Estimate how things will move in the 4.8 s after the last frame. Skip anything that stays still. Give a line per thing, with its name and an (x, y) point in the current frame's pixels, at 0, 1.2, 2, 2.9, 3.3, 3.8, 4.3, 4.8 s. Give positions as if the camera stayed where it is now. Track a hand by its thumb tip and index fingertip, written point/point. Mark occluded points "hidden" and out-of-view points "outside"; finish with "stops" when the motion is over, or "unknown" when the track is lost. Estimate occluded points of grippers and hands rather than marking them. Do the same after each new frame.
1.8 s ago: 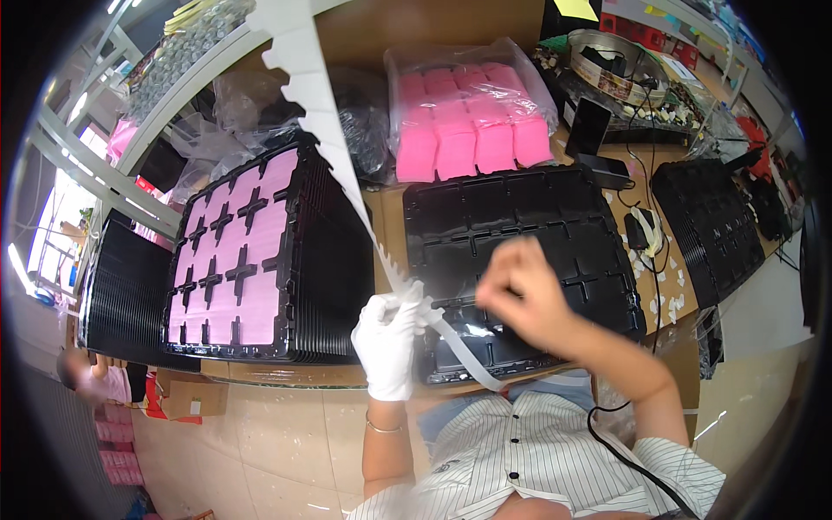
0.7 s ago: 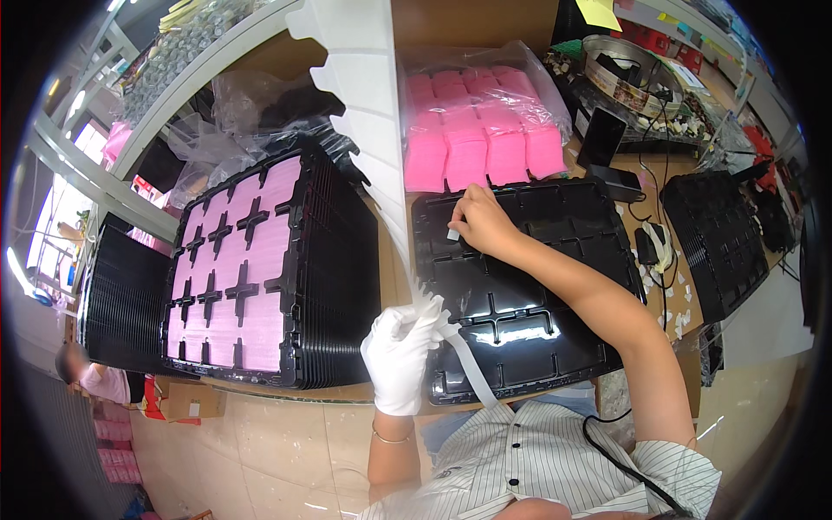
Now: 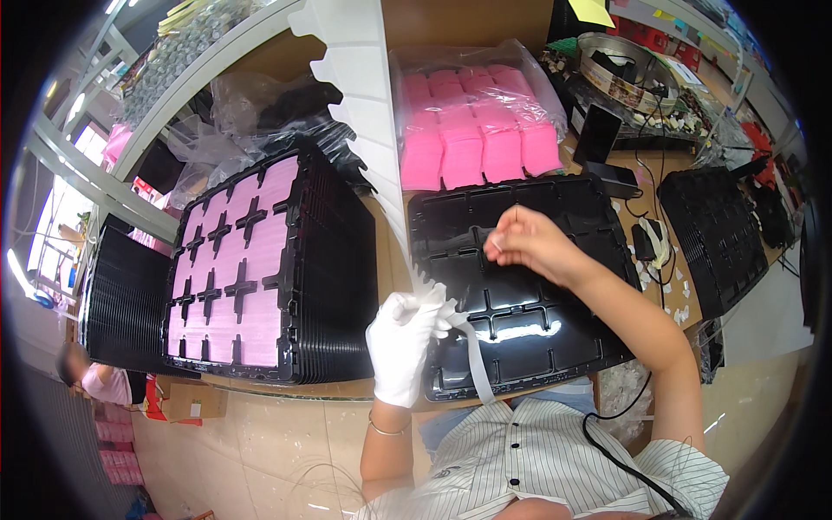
long white notched adhesive strip: (393, 214) (346, 198) (322, 210) (401, 254) (432, 248) (414, 252) (450, 235) (370, 247)
left hand: (439, 290)/(431, 297) (490, 277)/(478, 272) (474, 299)/(466, 296) (425, 364)/(424, 368) (430, 363)/(428, 368) (429, 358)/(427, 363) (506, 347)/(497, 339) (527, 326)/(519, 323)
right hand: (497, 237)/(495, 227) (573, 206)/(581, 202) (578, 258)/(582, 254) (466, 391)/(468, 387) (474, 348)/(481, 340) (481, 368)/(488, 365) (516, 360)/(515, 353) (563, 390)/(568, 385)

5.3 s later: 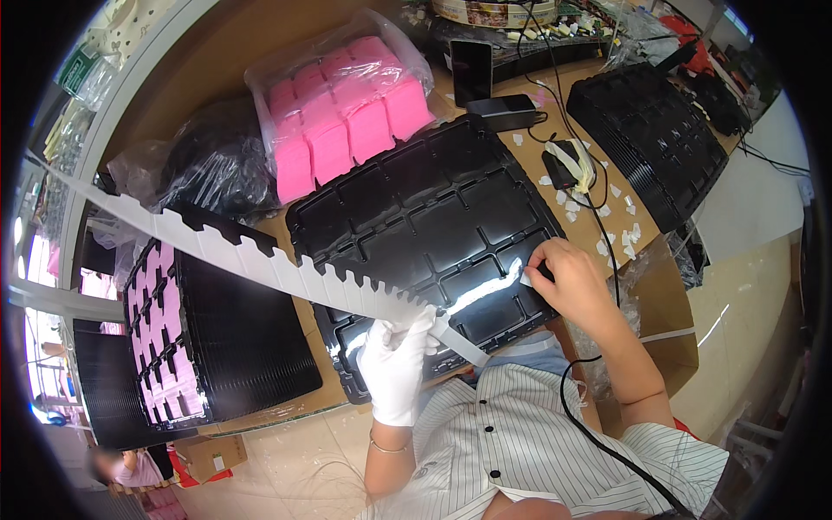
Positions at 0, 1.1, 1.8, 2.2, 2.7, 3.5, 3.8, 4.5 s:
long white notched adhesive strip: (286, 277) (246, 309) (188, 250) (389, 224) stops
pink foam sheet with cross cutouts: hidden hidden hidden hidden (342, 114) (342, 113) (340, 113) (325, 117)
left hand: (428, 314)/(418, 311) (416, 340)/(406, 336) (436, 389)/(433, 375) (386, 377)/(376, 351) (307, 178)/(278, 195) (331, 153)/(323, 151) (309, 177)/(296, 174) (289, 157)/(270, 144)
right hand: (529, 271)/(540, 265) (635, 256)/(640, 255) (421, 92)/(415, 90) (380, 113)/(371, 87) (354, 127)/(353, 103) (354, 129)/(331, 111) (350, 161)/(335, 140) (324, 123)/(321, 113)

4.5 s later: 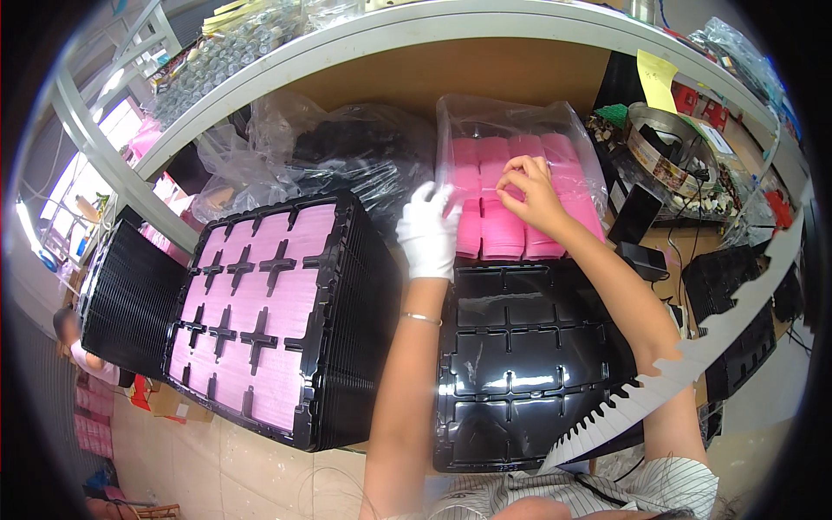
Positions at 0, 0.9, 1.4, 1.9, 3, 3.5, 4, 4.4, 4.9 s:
black plastic tray: (539, 357) (539, 357) (539, 357) (539, 357) (539, 357) (539, 357) (539, 357) (546, 348) (498, 337)
pink foam sheet with cross cutouts: (510, 195) (566, 344) (560, 358) (554, 355) (556, 354) (556, 354) (556, 354) (551, 350) (511, 342)
left hand: (456, 210)/(445, 187) (449, 419)/(470, 407) (447, 442)/(465, 430) (533, 311)/(529, 298) (565, 428)/(569, 381) (552, 466)/(566, 440) (493, 434)/(497, 406) (429, 418)/(421, 401) (363, 427)/(329, 392)
right hand: (500, 197)/(502, 186) (630, 401)/(631, 391) (623, 420)/(625, 408) (567, 303)/(558, 286) (625, 377)/(626, 354) (633, 431)/(631, 422) (506, 448)/(505, 430) (683, 369)/(658, 346) (688, 366)/(664, 340)

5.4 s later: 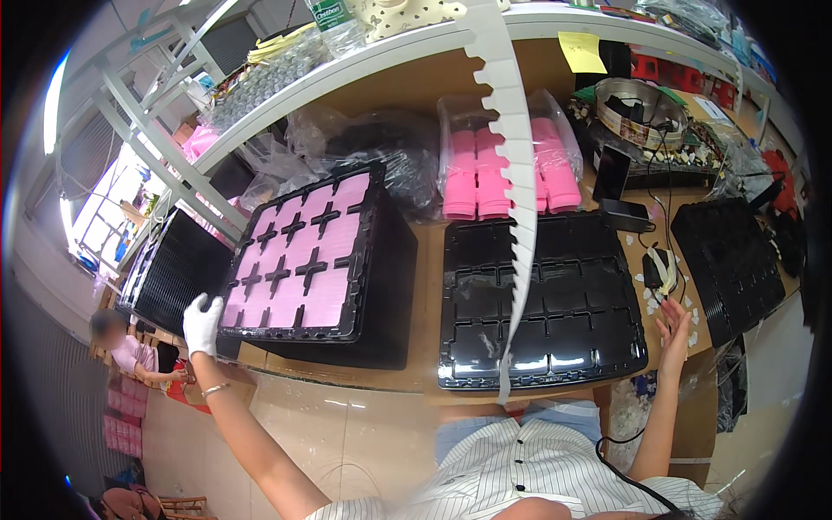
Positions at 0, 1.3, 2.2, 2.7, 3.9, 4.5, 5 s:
long white notched adhesive strip: (523, 195) (456, 232) (444, 217) (463, 225) (461, 226) (421, 221) (413, 214)
black plastic tray: (299, 257) (306, 242) stops
pink foam sheet with cross cutouts: (299, 257) (307, 241) stops
small white adhesive tab: hidden hidden (488, 256) (489, 257) (512, 275) hidden hidden
left hand: (212, 298)/(202, 292) (495, 327)/(488, 327) (446, 262)/(447, 271) (452, 266)/(451, 277) (462, 269)/(461, 280) (509, 273)/(504, 274) (501, 270)/(495, 273)
right hand: (688, 312)/(668, 296) (507, 370)/(508, 359) (487, 256)/(492, 251) (492, 253)/(496, 250) (508, 264)/(505, 263) (529, 304)/(530, 299) (595, 240)/(599, 238)

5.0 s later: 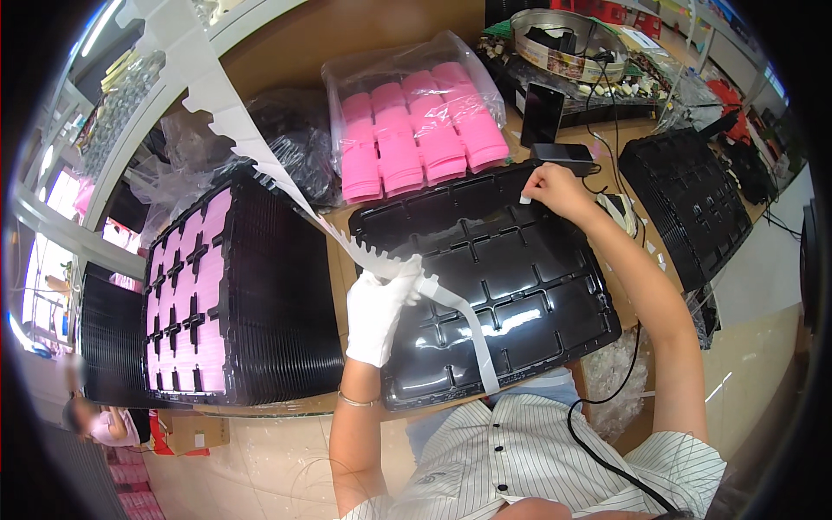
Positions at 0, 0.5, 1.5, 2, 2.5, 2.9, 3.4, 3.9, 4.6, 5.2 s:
long white notched adhesive strip: (306, 208) (324, 173) (404, 139) (449, 121) (405, 140) (300, 334) (339, 286) (306, 302) (291, 320) (296, 319)
left hand: (416, 261)/(410, 264) (432, 246)/(425, 248) (517, 198)/(510, 193) (506, 184)/(501, 187) (509, 195)/(507, 200) (460, 402)/(465, 392) (413, 378)/(406, 364) (383, 374)/(375, 362) (392, 407)/(387, 393) (392, 399)/(386, 389)
right hand: (525, 191)/(528, 188) (530, 196)/(531, 185) (532, 223)/(536, 230) (530, 201)/(520, 195) (557, 212)/(541, 203) (538, 309)/(518, 310) (439, 389)/(443, 381) (429, 392)/(432, 387) (434, 351)/(442, 344) (433, 373)/(439, 368)

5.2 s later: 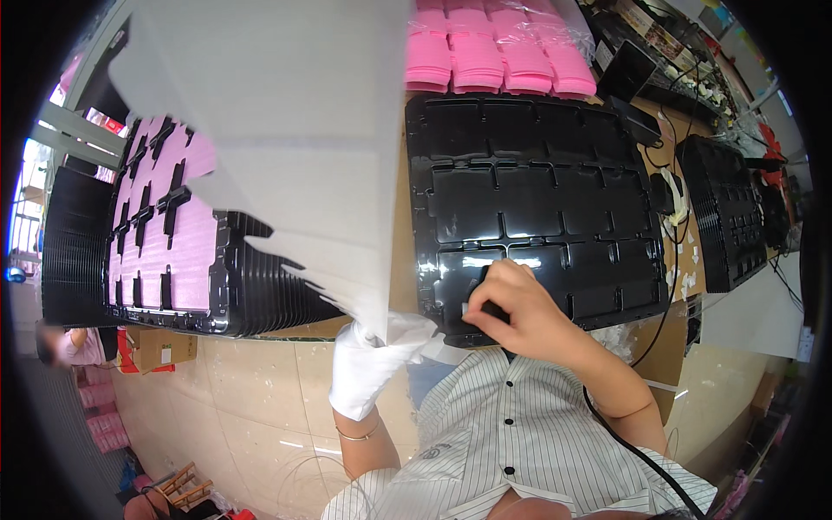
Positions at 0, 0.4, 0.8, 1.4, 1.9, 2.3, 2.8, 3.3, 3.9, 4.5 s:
long white notched adhesive strip: (325, 208) (413, 181) (422, 158) (379, 236) (372, 244) (335, 236) (465, 49) stops
pink foam sheet with cross cutouts: hidden hidden hidden hidden hidden (536, 37) (536, 37) (514, 38) (527, 25) (590, 175)
small white adhesive tab: hidden hidden (544, 319) (614, 274) (617, 274) hidden hidden hidden hidden hidden
left hand: (427, 333)/(420, 320) (490, 313)/(480, 300) (540, 292)/(529, 288) (535, 296)/(525, 291) (533, 298)/(520, 289) (517, 330)/(505, 312) (463, 196)/(460, 183) (458, 182)/(454, 174) (481, 59)/(463, 7) (451, 257)/(478, 237)
right hand: (478, 308)/(489, 303) (515, 315)/(504, 302) (556, 318)/(563, 312) (621, 269)/(629, 267) (623, 269)/(630, 265) (670, 335)/(674, 331) (597, 109)/(598, 97) (518, 82)/(524, 78) (536, 29)/(548, 27) (638, 251)/(639, 230)

